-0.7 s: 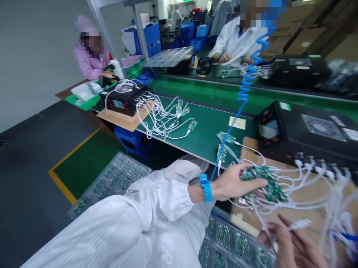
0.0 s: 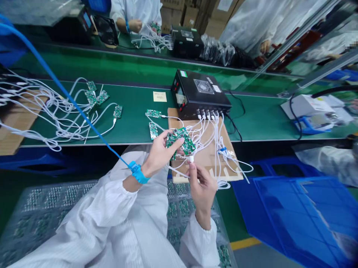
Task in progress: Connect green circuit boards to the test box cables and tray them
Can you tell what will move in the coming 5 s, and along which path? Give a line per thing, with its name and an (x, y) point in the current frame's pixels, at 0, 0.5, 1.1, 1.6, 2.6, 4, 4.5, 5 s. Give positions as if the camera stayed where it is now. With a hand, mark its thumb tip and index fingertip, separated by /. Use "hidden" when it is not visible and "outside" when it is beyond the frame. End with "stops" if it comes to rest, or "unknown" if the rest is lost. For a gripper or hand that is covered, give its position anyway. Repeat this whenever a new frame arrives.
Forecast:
bunch of green circuit boards: (179, 140) (180, 142) (179, 138) (186, 154) (192, 154) (225, 136) stops
green circuit board: (189, 147) (187, 152) (188, 148) (192, 159) (192, 170) (196, 154) stops
left hand: (187, 138)/(180, 134) (190, 144)/(183, 141) (191, 136)/(180, 132) (202, 144)/(201, 145) (207, 158)/(205, 153) (234, 130)/(224, 128) (231, 136)/(224, 130) (230, 136)/(223, 129)
right hand: (191, 167)/(185, 165) (189, 168)/(184, 168) (199, 170)/(197, 163) (207, 162)/(207, 159) (207, 160)/(205, 157) (226, 152)/(221, 150) (230, 151)/(228, 145) (231, 152)/(227, 149)

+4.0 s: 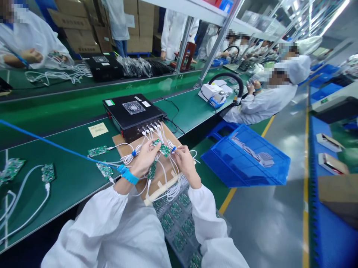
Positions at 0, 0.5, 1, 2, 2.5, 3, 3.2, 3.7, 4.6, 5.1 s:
thin white test cable: (196, 160) (196, 160) (196, 160) (196, 160) (196, 160) (196, 160) (196, 160) (191, 160) (195, 147) (170, 142)
left hand: (164, 142)/(161, 140) (167, 144)/(162, 140) (167, 144)/(162, 140) (167, 145)/(160, 141) (168, 146)/(162, 142) (167, 147)/(161, 142) (167, 146)/(162, 141) (165, 147)/(163, 144) (170, 146)/(167, 144) (167, 146)/(166, 142)
right hand: (175, 153)/(171, 153) (173, 154)/(172, 149) (175, 154)/(172, 152) (174, 154)/(171, 153) (174, 156)/(169, 154) (173, 157)/(168, 154) (173, 157)/(169, 154) (194, 161)/(192, 161) (197, 146)/(200, 147) (169, 141)/(171, 139)

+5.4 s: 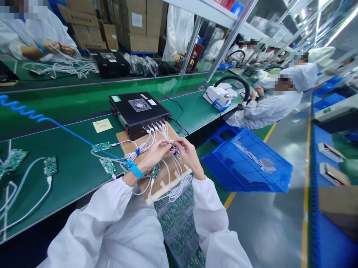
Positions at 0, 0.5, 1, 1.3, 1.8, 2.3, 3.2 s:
left hand: (173, 145)/(171, 144) (174, 147)/(172, 144) (175, 147)/(173, 148) (175, 147)/(174, 148) (175, 145)/(173, 145) (176, 144)/(173, 144) (135, 137)/(128, 131)

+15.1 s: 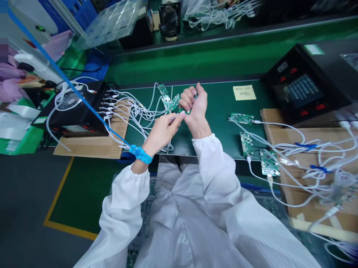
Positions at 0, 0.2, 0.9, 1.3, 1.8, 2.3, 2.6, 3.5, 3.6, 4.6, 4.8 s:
green circuit board: (191, 100) (188, 100) (200, 94) (211, 90) (178, 126) hidden hidden hidden hidden hidden hidden
green circuit board: hidden hidden hidden hidden (168, 126) (169, 124) (165, 126) (154, 126) (158, 125) (150, 122) (147, 123)
white USB cable: (182, 115) (180, 111) (175, 103) (180, 107) (184, 119) stops
left hand: (186, 112)/(177, 129) (184, 109)/(175, 124) (179, 101)/(172, 117) (185, 103)/(184, 117) (165, 122)/(169, 120) (169, 112)/(167, 119) (170, 112)/(158, 122) (161, 112)/(144, 126) (163, 113)/(149, 126) (146, 111)/(145, 128) (142, 111)/(145, 127)

